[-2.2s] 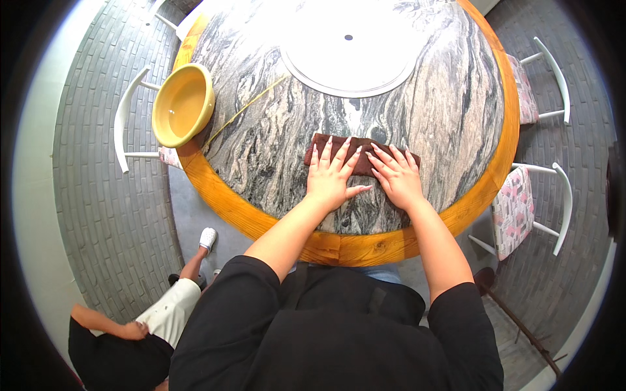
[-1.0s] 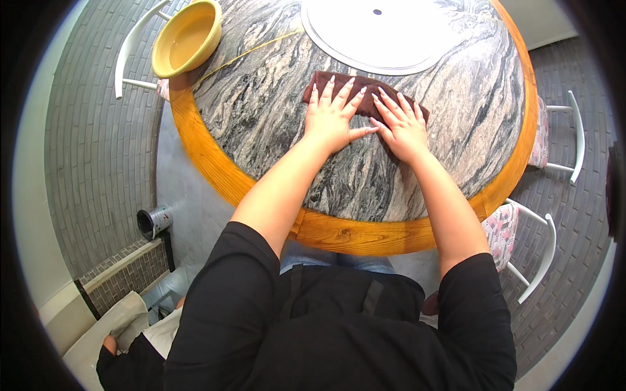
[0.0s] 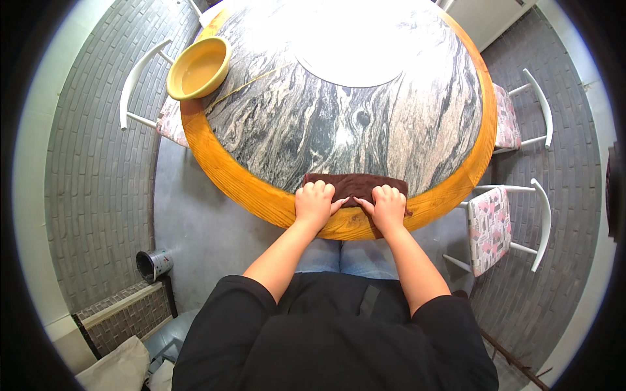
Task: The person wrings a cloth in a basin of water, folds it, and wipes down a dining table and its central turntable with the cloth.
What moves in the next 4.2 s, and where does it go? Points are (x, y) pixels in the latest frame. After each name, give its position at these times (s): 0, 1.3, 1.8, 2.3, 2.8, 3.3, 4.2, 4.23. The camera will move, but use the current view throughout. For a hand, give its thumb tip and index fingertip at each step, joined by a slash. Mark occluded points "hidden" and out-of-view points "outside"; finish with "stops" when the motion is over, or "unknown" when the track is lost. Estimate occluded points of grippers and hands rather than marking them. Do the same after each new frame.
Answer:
brown cloth: (354, 190) (361, 99) (372, 146) (393, 206) (404, 184) (407, 112) (438, 151) (438, 150)
left hand: (343, 201)/(327, 195) (351, 106)/(337, 88) (360, 154)/(346, 145) (379, 219)/(372, 209) (396, 197)/(388, 190) (403, 124)/(390, 116) (423, 145)/(424, 142) (424, 144)/(425, 140)
right hand: (358, 199)/(376, 198) (371, 104)/(381, 101) (386, 153)/(396, 155) (404, 214)/(415, 214) (417, 186)/(425, 187) (417, 112)/(425, 112) (450, 155)/(434, 140) (452, 161)/(437, 144)

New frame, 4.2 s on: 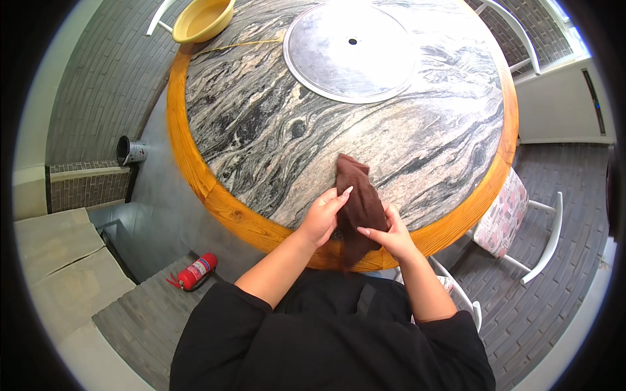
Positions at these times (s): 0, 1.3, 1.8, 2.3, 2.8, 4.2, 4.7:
brown cloth: (359, 208) (363, 197) (386, 175) (383, 201) (365, 281) (432, 196) (400, 169)
left hand: (345, 192)/(356, 188) (318, 185)/(319, 165) (335, 182)/(341, 135) (310, 217)/(313, 177) (284, 261)/(289, 255) (258, 232)/(230, 227) (248, 229)/(239, 237)
right hand: (364, 229)/(366, 201) (426, 214)/(444, 183) (455, 186)/(455, 181) (452, 218)/(472, 182) (443, 281)/(452, 274) (427, 197)/(433, 174) (380, 180)/(383, 157)

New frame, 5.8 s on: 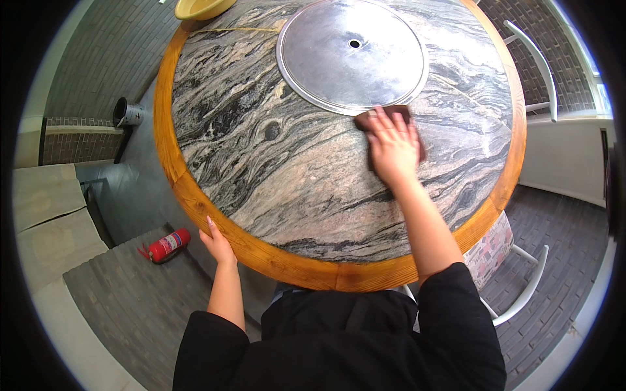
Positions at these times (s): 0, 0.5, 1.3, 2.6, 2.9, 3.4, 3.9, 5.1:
brown cloth: (391, 138) (358, 148) (436, 180) (346, 214) (338, 237) (340, 171) (338, 133) (310, 252)
left hand: (207, 221)/(201, 223) (209, 219)/(202, 221) (210, 214)/(202, 219) (210, 206)/(203, 211) (211, 208)/(206, 211) (213, 214)/(206, 219) (215, 214)/(208, 220) (214, 204)/(206, 210)
right hand: (371, 136)/(372, 115) (330, 145)/(337, 125) (417, 172)/(430, 156) (323, 220)/(332, 199) (315, 243)/(327, 221) (315, 170)/(321, 145) (309, 130)/(320, 104) (287, 255)/(294, 235)

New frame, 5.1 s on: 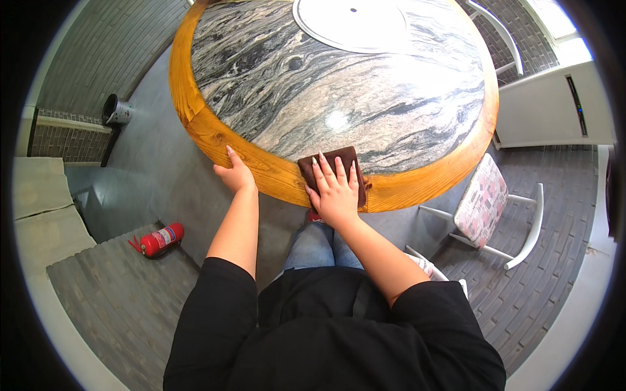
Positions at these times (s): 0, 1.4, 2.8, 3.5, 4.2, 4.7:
brown cloth: (333, 179) (386, 186) (376, 116) (367, 73) (382, 129) (396, 176)
left hand: (228, 146)/(214, 163) (273, 210)/(279, 187) (275, 210)/(283, 191) (277, 212)/(283, 196) (277, 202)/(282, 183) (275, 195)/(279, 178)
right hand: (308, 188)/(315, 162) (370, 215)/(368, 184) (356, 121)/(357, 99) (347, 70)/(347, 52) (362, 132)/(362, 113) (379, 186)/(379, 164)

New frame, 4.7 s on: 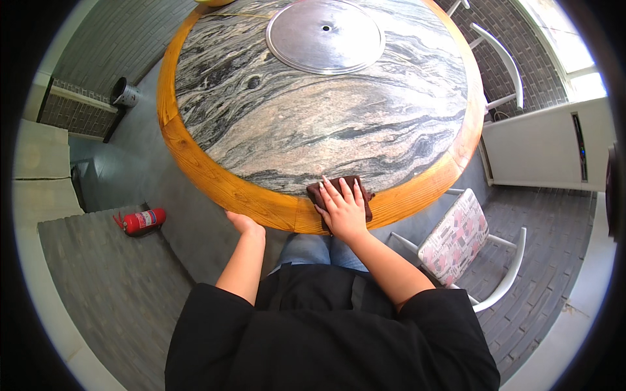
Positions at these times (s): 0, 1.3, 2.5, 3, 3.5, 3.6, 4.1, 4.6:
brown cloth: (339, 201) (378, 200) (357, 104) (353, 78) (351, 74) (351, 74) (385, 152) (385, 154)
left hand: (226, 199)/(235, 185) (264, 232)/(269, 214) (270, 240)/(273, 223) (270, 239)/(274, 222) (270, 236)/(274, 218) stops
right hand: (319, 208)/(323, 187) (364, 210)/(359, 188) (340, 104)/(336, 88) (331, 77)/(330, 56) (346, 89)/(346, 69) (353, 88)/(349, 74) (400, 133)/(380, 131) (401, 126)/(405, 114)

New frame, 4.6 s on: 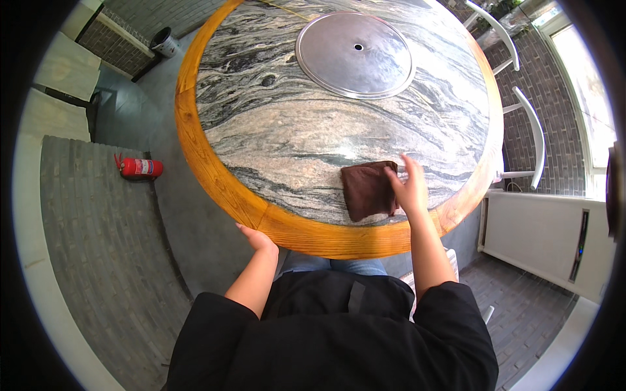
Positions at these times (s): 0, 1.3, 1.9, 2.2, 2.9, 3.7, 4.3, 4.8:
brown cloth: (370, 190) (361, 127) (344, 167) (329, 223) (373, 231) (413, 223) (359, 226) (406, 193)
left hand: (236, 223)/(247, 208) (234, 236)/(241, 224) (235, 227)/(244, 213) (232, 224)/(241, 212) (233, 216)/(242, 207) (259, 242)/(262, 228) (256, 240)/(260, 230) (253, 242)/(254, 233)
right hand: (395, 167)/(404, 157) (350, 147)/(345, 115) (327, 177)/(321, 161) (317, 245)/(305, 223) (363, 245)/(359, 224) (399, 240)/(397, 214) (351, 247)/(337, 227) (403, 210)/(394, 189)

